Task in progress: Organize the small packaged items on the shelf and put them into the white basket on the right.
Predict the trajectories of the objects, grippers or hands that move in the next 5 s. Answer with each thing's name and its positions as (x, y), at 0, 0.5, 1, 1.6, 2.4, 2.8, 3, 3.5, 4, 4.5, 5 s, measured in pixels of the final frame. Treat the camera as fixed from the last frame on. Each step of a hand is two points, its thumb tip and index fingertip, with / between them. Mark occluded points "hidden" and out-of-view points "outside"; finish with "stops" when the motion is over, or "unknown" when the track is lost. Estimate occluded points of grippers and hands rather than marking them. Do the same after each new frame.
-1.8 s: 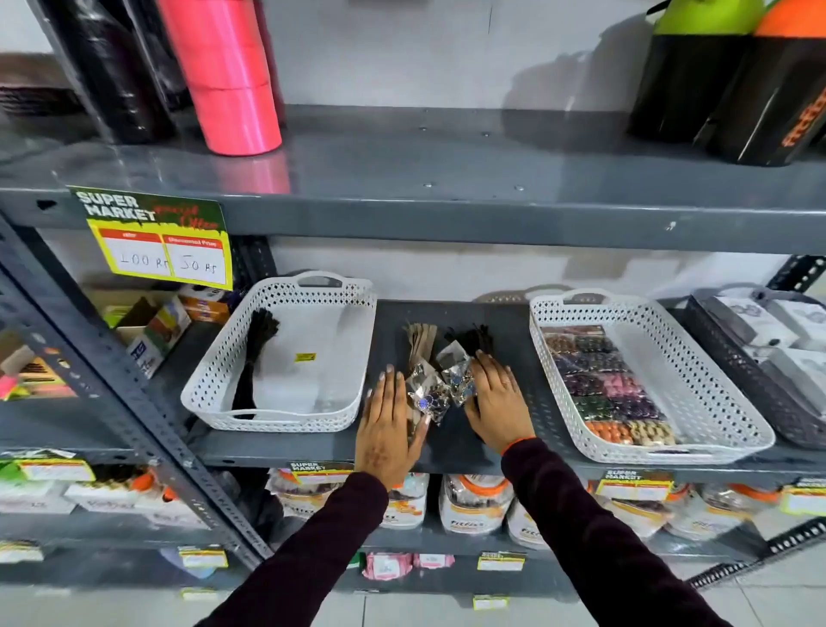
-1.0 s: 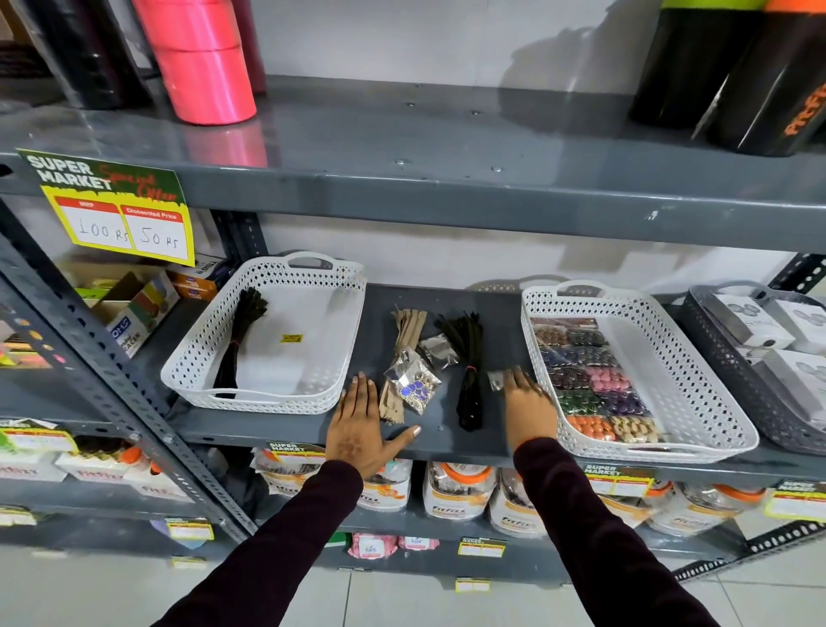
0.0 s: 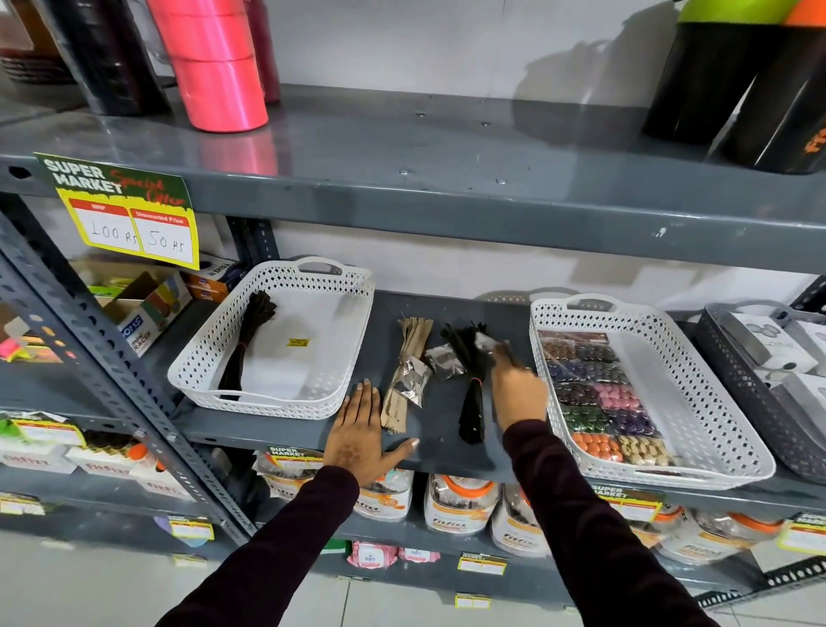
black cable tie bundle: (474, 381) (474, 381) (474, 381) (474, 381) (474, 381) (424, 375) (407, 372) (421, 376) stops
small clear packet of mixed beads: (488, 344) (515, 368) stops
small clear packet of silver beads: (412, 380) (413, 378) (454, 384) (504, 392) (504, 392) (504, 392) (504, 392) (501, 389) (498, 386) (586, 438) (592, 442)
small clear packet of gold beads: (445, 361) (445, 361) (445, 361) (433, 360) (510, 366) (486, 367) stops
left hand: (416, 434)/(370, 403) (415, 435)/(369, 397) (414, 434)/(368, 400) (417, 433)/(372, 391) (417, 434)/(369, 396) (407, 446)/(359, 406) (404, 450)/(357, 409) (450, 430)/(409, 388) (487, 454)/(450, 405) (487, 452)/(447, 411) (481, 445)/(441, 402)
right hand: (507, 398)/(499, 364) (423, 375)/(426, 353) (490, 370)/(486, 348) (434, 374)/(443, 362) (486, 399)/(491, 380) (418, 402)/(417, 379) (398, 399)/(400, 378) (489, 399)/(487, 374) (510, 398)/(503, 395) (588, 423)/(605, 418) (583, 420)/(602, 400)

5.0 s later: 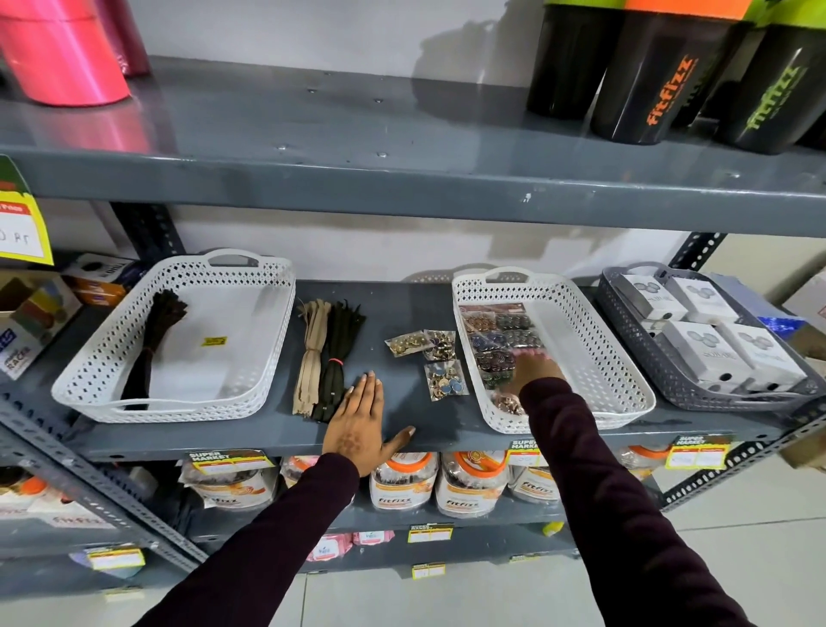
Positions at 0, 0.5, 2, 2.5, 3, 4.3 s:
small clear packet of bluish beads: (445, 379) (443, 373) (552, 401) stops
small clear packet of gold beads: (408, 344) (408, 344) (408, 344) (408, 344) (402, 344) (504, 378)
right hand: (502, 383)/(518, 363) (444, 385)/(441, 376) unknown

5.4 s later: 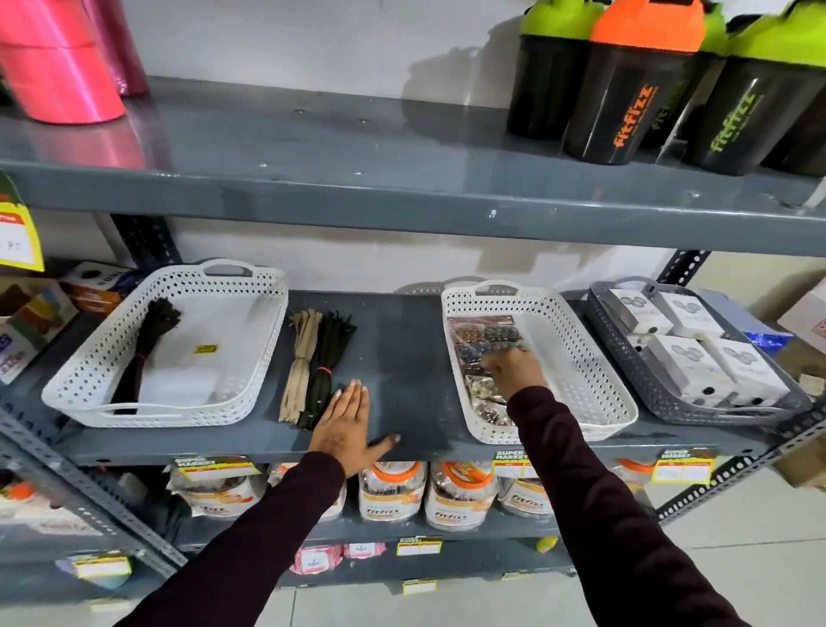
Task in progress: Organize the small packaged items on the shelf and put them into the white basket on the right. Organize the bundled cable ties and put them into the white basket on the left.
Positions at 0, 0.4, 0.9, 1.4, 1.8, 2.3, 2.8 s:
beige cable tie bundle: (299, 363) (299, 363) (299, 363) (299, 363) (297, 360) (265, 306) (202, 351)
black cable tie bundle: (324, 368) (324, 368) (291, 323) (171, 353) (161, 357) stops
left hand: (397, 430)/(360, 382) (302, 388)/(273, 350) (144, 378)/(125, 355) (145, 381)/(125, 359) (147, 381)/(131, 367) (148, 386)/(144, 366) (148, 382)/(136, 351)
right hand: (504, 366)/(485, 362) (335, 362)/(342, 355) (293, 302)/(319, 291) (179, 359)/(209, 350) (296, 345)/(312, 337) (270, 280)/(284, 264) (212, 348)/(232, 324)

